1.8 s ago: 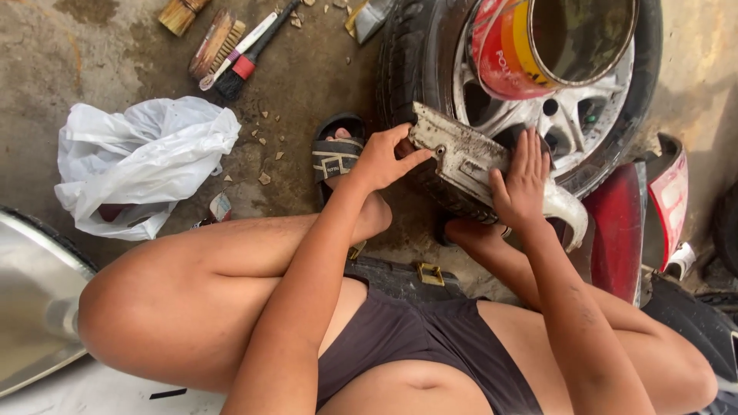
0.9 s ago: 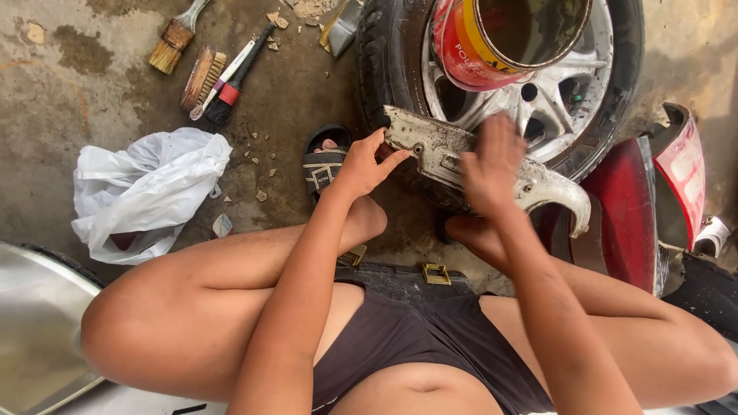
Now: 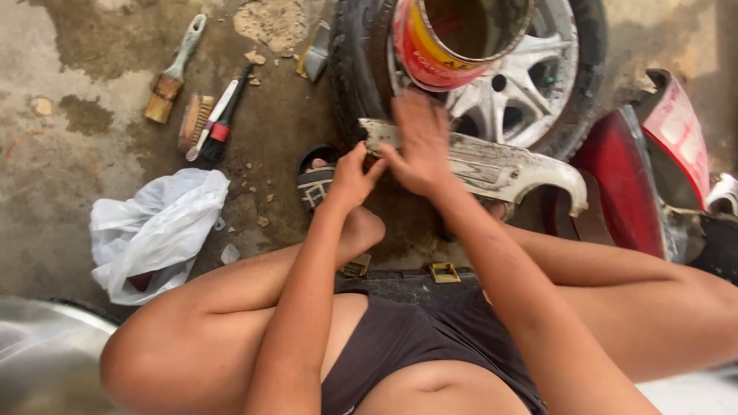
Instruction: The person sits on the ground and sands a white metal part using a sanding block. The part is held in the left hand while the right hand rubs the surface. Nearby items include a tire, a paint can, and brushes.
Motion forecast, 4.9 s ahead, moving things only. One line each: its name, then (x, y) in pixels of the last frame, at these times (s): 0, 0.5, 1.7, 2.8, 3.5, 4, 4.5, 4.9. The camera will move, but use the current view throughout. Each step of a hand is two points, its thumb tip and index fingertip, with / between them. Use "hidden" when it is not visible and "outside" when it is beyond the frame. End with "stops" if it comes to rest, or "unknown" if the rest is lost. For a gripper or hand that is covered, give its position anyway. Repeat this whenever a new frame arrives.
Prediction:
brown sanding block: hidden (510, 137) hidden (401, 113) (407, 125) (438, 148) (461, 166) (430, 136)
left hand: (386, 159)/(377, 150) (388, 156)/(361, 144) (388, 157)/(373, 168) (380, 157)/(367, 169) (386, 157)/(367, 142) (387, 155)/(377, 165) stops
right hand: (375, 148)/(394, 97) (473, 148)/(499, 118) (457, 174)/(471, 123) (363, 165)/(367, 109) (377, 174)/(373, 126) (406, 197)/(410, 145) (436, 215)/(438, 165) (394, 179)/(400, 131)

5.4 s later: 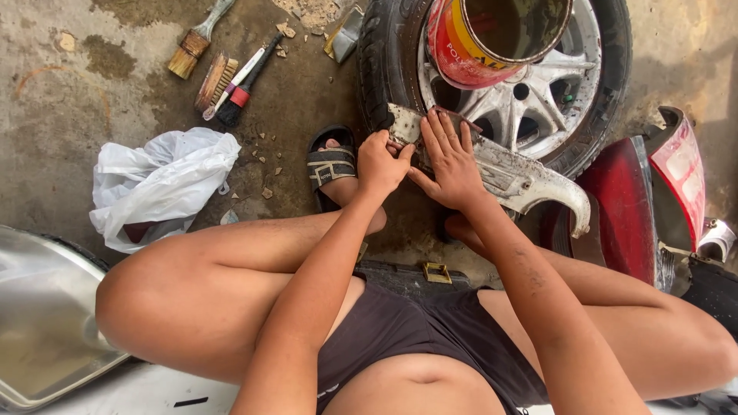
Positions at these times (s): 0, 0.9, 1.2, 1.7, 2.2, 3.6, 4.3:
white metal chain guard: (491, 168) (487, 164) (478, 158) (486, 165) stops
brown sanding block: (451, 130) (429, 130) (483, 160) (456, 150) (413, 112) (434, 128) (452, 146)
left hand: (411, 149)/(396, 152) (385, 107)/(394, 135) (389, 108)/(401, 139) (368, 101)/(397, 130) (383, 102)/(401, 131) (405, 139)/(387, 119) (400, 138)/(387, 118)
right hand: (405, 170)/(420, 121) (393, 181)/(402, 127) (452, 204)/(458, 157) (420, 203)/(432, 144) (369, 167)/(381, 107) (419, 145)/(410, 122) (435, 164)/(434, 140)

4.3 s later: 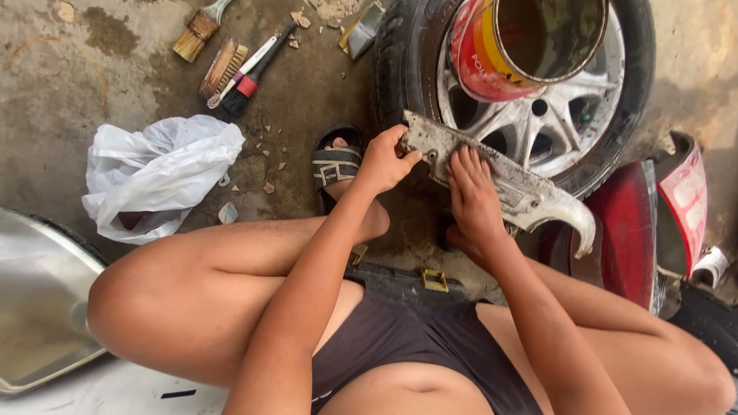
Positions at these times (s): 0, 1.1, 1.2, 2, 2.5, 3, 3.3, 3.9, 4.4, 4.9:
white metal chain guard: (500, 182) (504, 186) (501, 185) (508, 190) (513, 192) (507, 193) (513, 196) (505, 192) (508, 193) (509, 198)
brown sanding block: (469, 161) (464, 152) (465, 139) (461, 159) (463, 162) (467, 141) (463, 150) (454, 173) (459, 165) (463, 151)
left hand: (417, 149)/(404, 125) (428, 140)/(403, 147) (423, 140)/(399, 129) (424, 143)/(401, 140) (428, 142)/(397, 129) (423, 141)/(399, 129) (424, 143)/(395, 149) (424, 140)/(392, 120) (426, 140)/(394, 119) (424, 142)/(404, 147)
right hand: (450, 179)/(452, 154) (441, 164)/(447, 140) (440, 149)/(450, 123) (440, 170)/(448, 144) (444, 170)/(450, 145) (445, 149)/(453, 123) (439, 157)/(447, 133) (434, 186)/(440, 160) (440, 175)/(444, 151) (447, 155)/(452, 131)

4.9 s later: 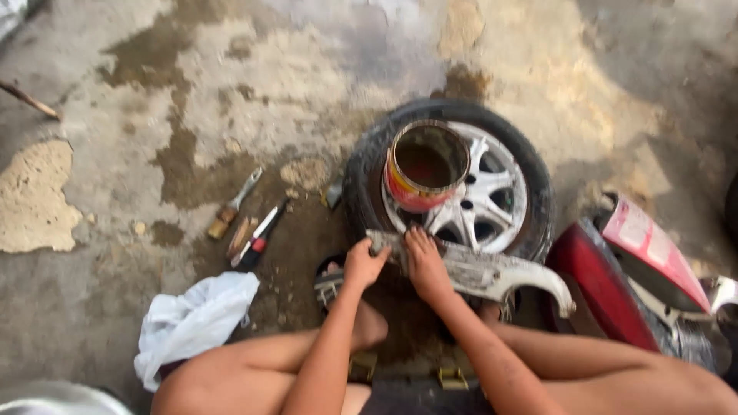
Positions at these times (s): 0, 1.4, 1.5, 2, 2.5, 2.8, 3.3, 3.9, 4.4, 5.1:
brown sanding block: (420, 244) (460, 257) (459, 259) (458, 258) (455, 260) (456, 257) (434, 244) (432, 241) (415, 268) (414, 265)
left hand: (388, 246)/(375, 254) (385, 241)/(363, 237) (385, 241)/(363, 237) (385, 243)/(363, 239) (384, 246)/(368, 256) (386, 244)/(365, 240) (388, 243)/(367, 238) (387, 244)/(371, 254) (389, 241)/(368, 237) (388, 245)/(372, 255)
right hand: (409, 251)/(406, 232) (478, 244)/(467, 246) (474, 245)/(465, 246) (471, 243)/(465, 242) (463, 245)/(458, 249) (453, 253)/(458, 253) (417, 258)/(423, 248) (428, 261)/(421, 251) (403, 268)/(411, 269) (399, 270)/(400, 261)

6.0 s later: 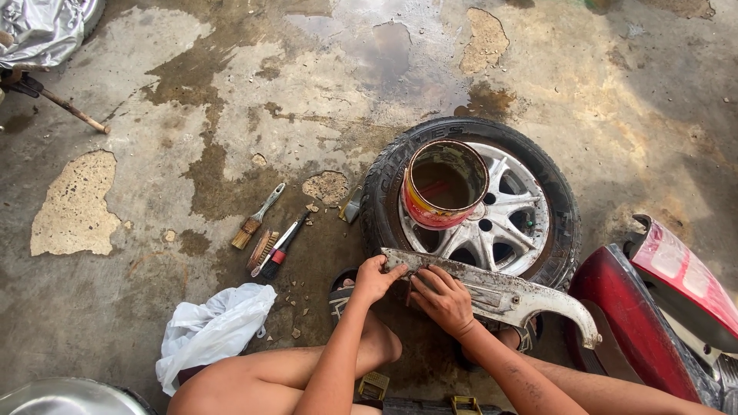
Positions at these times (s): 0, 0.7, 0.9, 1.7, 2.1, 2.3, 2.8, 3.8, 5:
brown sanding block: (428, 285) (426, 280) (427, 287) (422, 272) (441, 280) (427, 257) (438, 268) stops
left hand: (405, 264)/(387, 259) (406, 266)/(385, 255) (407, 266)/(386, 255) (401, 258)/(389, 273) (403, 256)/(388, 271) (399, 263)/(392, 272) (395, 269)/(387, 258) stops
right hand: (412, 290)/(411, 280) (402, 300)/(408, 269) (409, 301)/(407, 284) (405, 297)/(404, 268) (432, 301)/(424, 277) (416, 279)/(410, 256) (430, 286)/(421, 265) (425, 283)/(421, 258) (421, 281)/(421, 259)

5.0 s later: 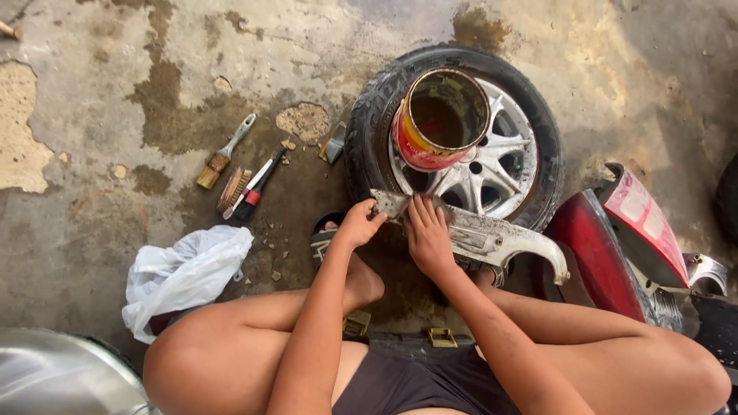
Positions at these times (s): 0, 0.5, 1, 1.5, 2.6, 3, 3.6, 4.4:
brown sanding block: (426, 211) (427, 228) (425, 218) (419, 207) (428, 224) (436, 208) (437, 227) (428, 222)
right hand: (407, 223)/(408, 201) (410, 243)/(409, 219) (411, 231)/(408, 208) (404, 220)/(402, 197) (413, 238)/(410, 215) (428, 214)/(425, 191) (412, 254)/(420, 218) (409, 247)/(410, 218)

